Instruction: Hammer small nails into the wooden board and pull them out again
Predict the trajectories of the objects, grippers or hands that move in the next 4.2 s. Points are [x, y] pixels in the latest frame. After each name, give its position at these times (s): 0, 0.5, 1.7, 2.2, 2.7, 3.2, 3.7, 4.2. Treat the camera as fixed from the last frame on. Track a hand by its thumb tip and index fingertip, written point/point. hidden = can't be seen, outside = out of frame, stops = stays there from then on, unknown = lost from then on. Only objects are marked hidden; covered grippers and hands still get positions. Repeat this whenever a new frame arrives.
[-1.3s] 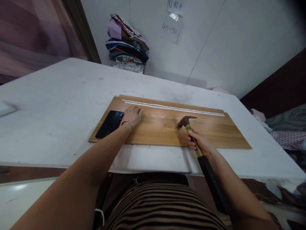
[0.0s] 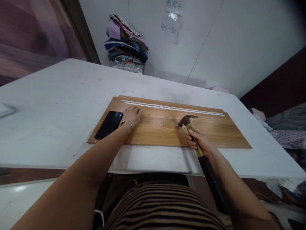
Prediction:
claw hammer with yellow and black handle: [201, 155] [200, 154] [149, 130] [176, 116] [175, 118] [177, 119] stops
left hand: [141, 110]/[140, 113] [141, 110]/[141, 112] [170, 105]/[170, 108] [176, 120]/[176, 120] [174, 122]/[173, 122] [177, 123]/[174, 122] stops
right hand: [186, 131]/[190, 131] [186, 130]/[190, 132] [194, 120]/[192, 118] [203, 119]/[205, 119] stops

